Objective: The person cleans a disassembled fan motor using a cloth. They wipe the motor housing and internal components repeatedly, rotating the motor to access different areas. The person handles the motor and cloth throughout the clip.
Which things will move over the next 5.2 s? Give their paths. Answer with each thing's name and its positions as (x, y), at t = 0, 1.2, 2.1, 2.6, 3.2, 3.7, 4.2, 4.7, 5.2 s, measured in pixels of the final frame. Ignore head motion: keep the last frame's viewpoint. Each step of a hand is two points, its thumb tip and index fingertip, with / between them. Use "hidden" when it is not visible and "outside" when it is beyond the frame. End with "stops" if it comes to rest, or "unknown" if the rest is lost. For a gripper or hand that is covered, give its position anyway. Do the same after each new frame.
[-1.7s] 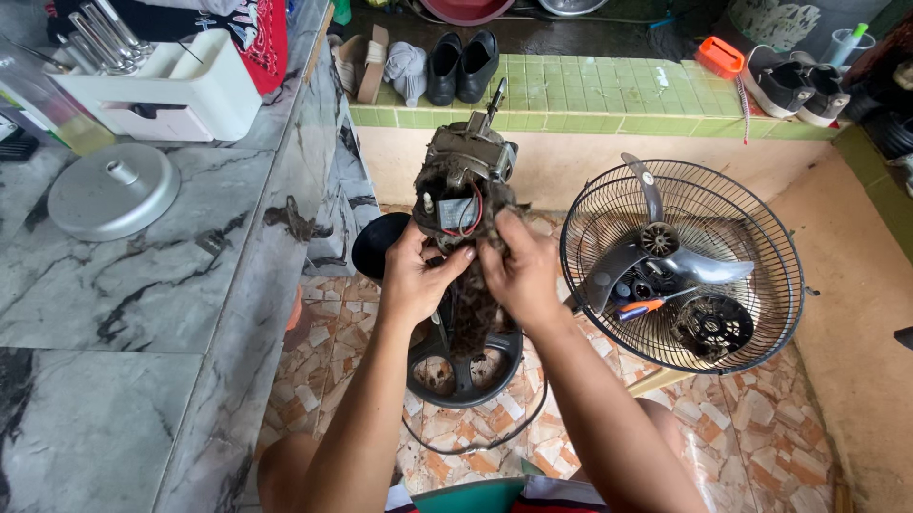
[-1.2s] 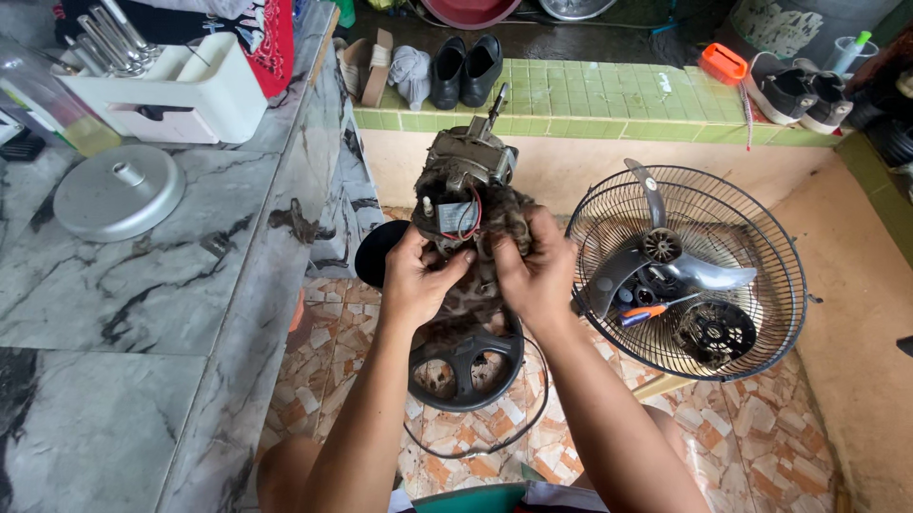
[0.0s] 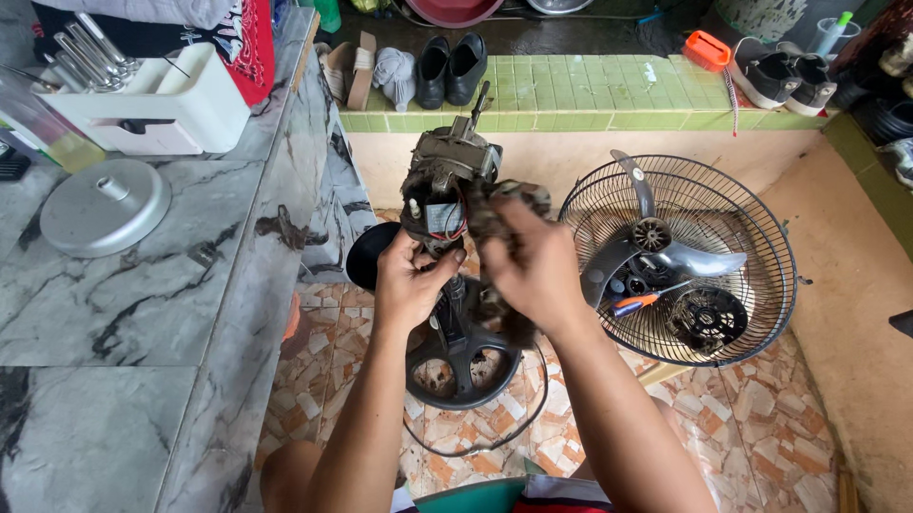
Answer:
brown leopard-print cloth: (506, 228) (494, 282) (494, 311) (477, 266) (502, 220) (498, 227) (489, 276) (476, 264) (467, 274)
right hand: (495, 239)/(490, 211) (523, 237)/(524, 220) (462, 244)/(465, 216) (500, 227)/(501, 208) (491, 240)/(486, 206) (486, 241)/(486, 218) (524, 207)/(520, 191) (493, 240)/(493, 233) (471, 283)/(463, 272)

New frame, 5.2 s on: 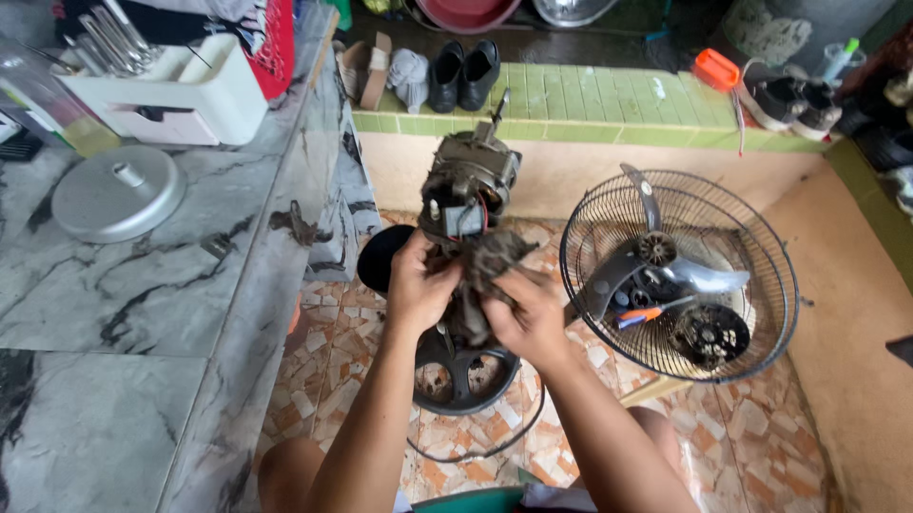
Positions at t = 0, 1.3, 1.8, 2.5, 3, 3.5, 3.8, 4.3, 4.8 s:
brown leopard-print cloth: (485, 278) (483, 278) (470, 287) (482, 262) (492, 310) (493, 283) (478, 297) (478, 288) (490, 272)
left hand: (472, 252)/(463, 229) (469, 254)/(459, 222) (456, 219)/(461, 194) (465, 207)/(458, 201) (467, 206)/(454, 206) (467, 202)/(454, 207) (465, 194)/(450, 206) (457, 191)/(446, 203) (456, 191)/(449, 199)
right hand: (489, 288)/(482, 276) (489, 290)/(492, 280) (461, 309)/(472, 266) (488, 293)/(489, 252) (495, 307)/(503, 267) (503, 275)/(511, 238) (503, 267)/(497, 260) (502, 276)/(484, 272) (516, 260)/(509, 241)

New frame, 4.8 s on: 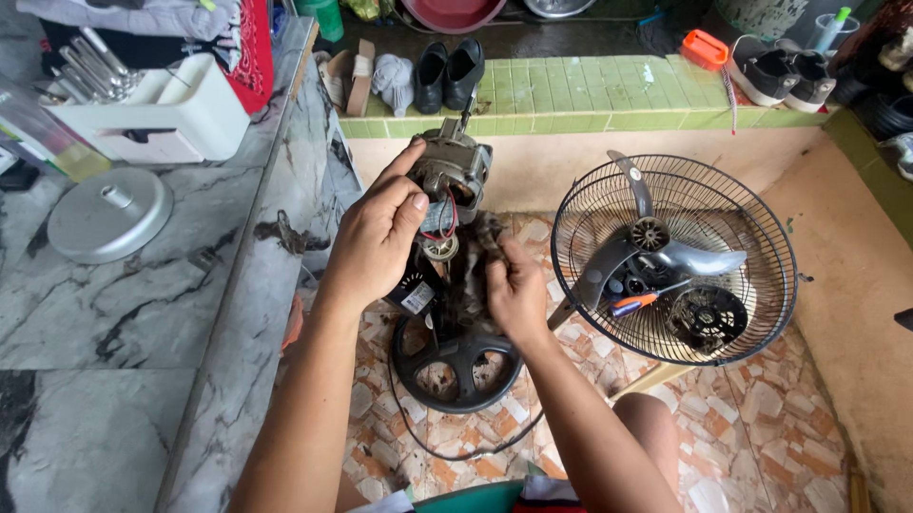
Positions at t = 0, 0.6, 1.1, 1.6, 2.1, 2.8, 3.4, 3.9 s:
brown leopard-print cloth: (471, 271) (465, 291) (478, 308) (465, 290) (462, 250) (473, 297) (463, 270) (453, 287)
right hand: (496, 257)/(488, 239) (491, 263)/(484, 261) (465, 259)/(450, 238) (461, 263)/(441, 247) (454, 264)/(460, 263) (450, 270)/(450, 241) (472, 257)/(467, 244) (474, 257)/(477, 250)

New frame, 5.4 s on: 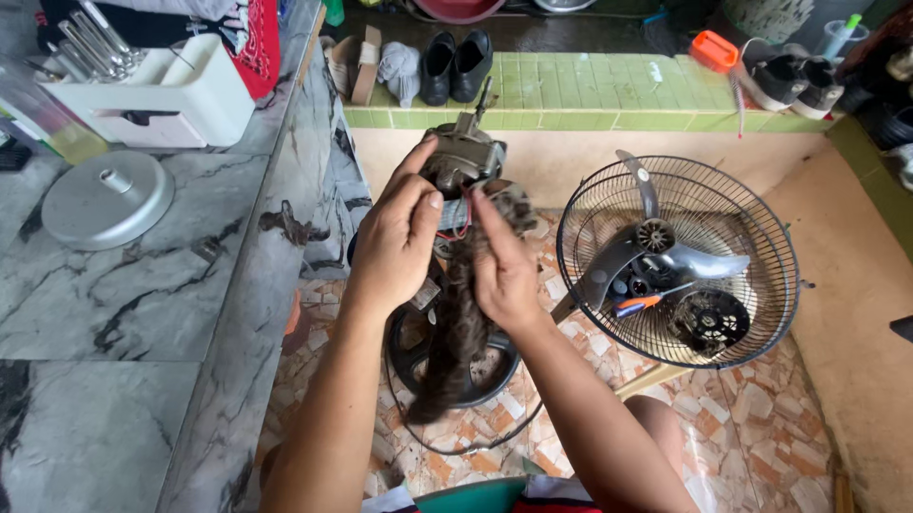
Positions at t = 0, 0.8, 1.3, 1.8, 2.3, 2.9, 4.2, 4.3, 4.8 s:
brown leopard-print cloth: (464, 296) (474, 242) (480, 276) (473, 265) (492, 290) (486, 287) (462, 298) (468, 314) (445, 279)
left hand: (437, 195)/(436, 200) (433, 195)/(430, 204) (440, 203)/(434, 211) (429, 219)/(433, 199) (446, 209)/(440, 204) (445, 200)/(426, 196) (440, 200)/(425, 197) (442, 198)/(427, 195) (450, 201)/(430, 201)
right hand: (490, 247)/(484, 209) (487, 228)/(499, 219) (511, 254)/(490, 242) (472, 269)/(473, 257) (505, 265)/(506, 248) (479, 287)/(480, 271) (461, 291)/(454, 288) (459, 300)/(458, 295) (447, 288)/(447, 264)

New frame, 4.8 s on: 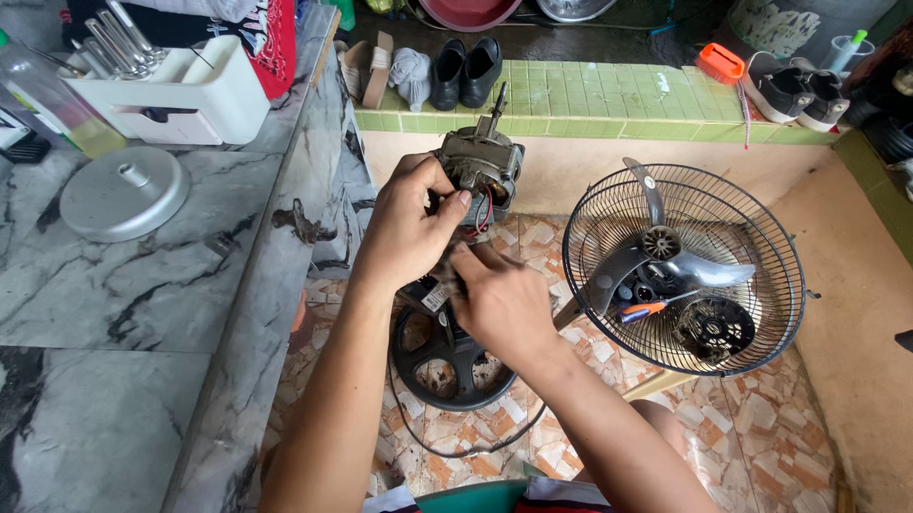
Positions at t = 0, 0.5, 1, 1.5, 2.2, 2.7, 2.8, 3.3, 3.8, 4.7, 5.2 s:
brown leopard-print cloth: (456, 274) (477, 274) (494, 263) (485, 248) (493, 264) (486, 256) (482, 250) (489, 250) (484, 264) (483, 299) (463, 334)
left hand: (465, 196)/(444, 196) (468, 196)/(453, 198) (467, 194)/(448, 199) (467, 192)/(452, 195) (459, 188)/(443, 198) (459, 189)/(441, 199) (460, 189)/(444, 197) (463, 202)/(460, 201) (460, 225)/(454, 209) (453, 252)/(441, 188) (467, 258)/(445, 176)
right hand: (458, 282)/(459, 259) (493, 290)/(489, 253) (492, 276)/(487, 269) (489, 267)/(496, 237) (515, 269)/(512, 231) (497, 278)/(495, 262) (497, 276)/(494, 249) (497, 250)/(496, 241) (496, 238)/(501, 223) (467, 266)/(495, 242) (450, 248)/(467, 215)

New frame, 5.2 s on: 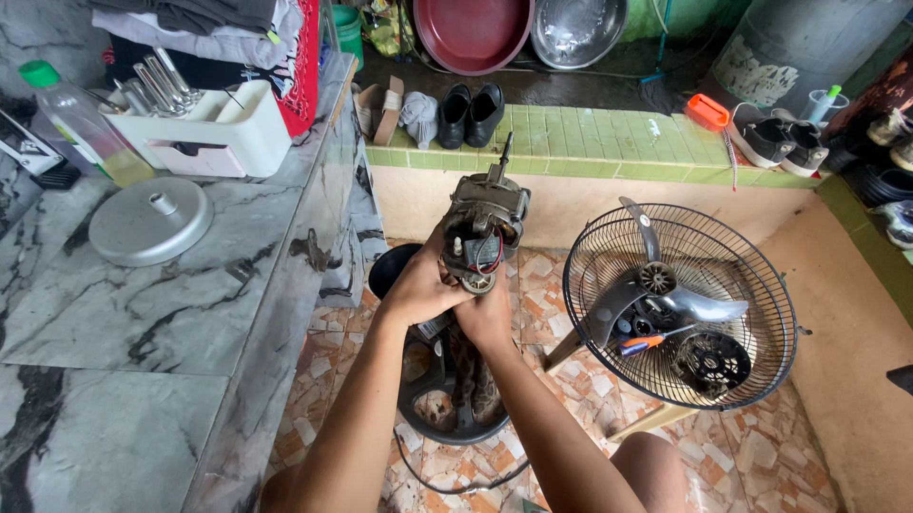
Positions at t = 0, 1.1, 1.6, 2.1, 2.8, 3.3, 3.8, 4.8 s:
metal fan motor on black stand: (482, 224) (452, 195) (477, 200) (471, 200) (474, 202) (477, 204) (478, 201) (472, 209)
brown leopard-print cloth: (472, 368) (463, 306) (542, 304) (513, 332) (522, 272) (518, 276) (526, 247) (528, 288)
left hand: (479, 294)/(459, 215) (458, 235)/(390, 195) (482, 152)/(486, 151) (472, 165)/(483, 156) (469, 168)/(479, 159) (473, 170)/(481, 162) (472, 171)/(479, 164) (494, 217)/(516, 182)
right hand: (461, 282)/(478, 252) (466, 258)/(461, 251) (584, 256)/(587, 251) (493, 252)/(501, 235) (525, 280)/(513, 256) (536, 268)/(523, 238) (519, 268)/(521, 248) (529, 290)/(535, 280)

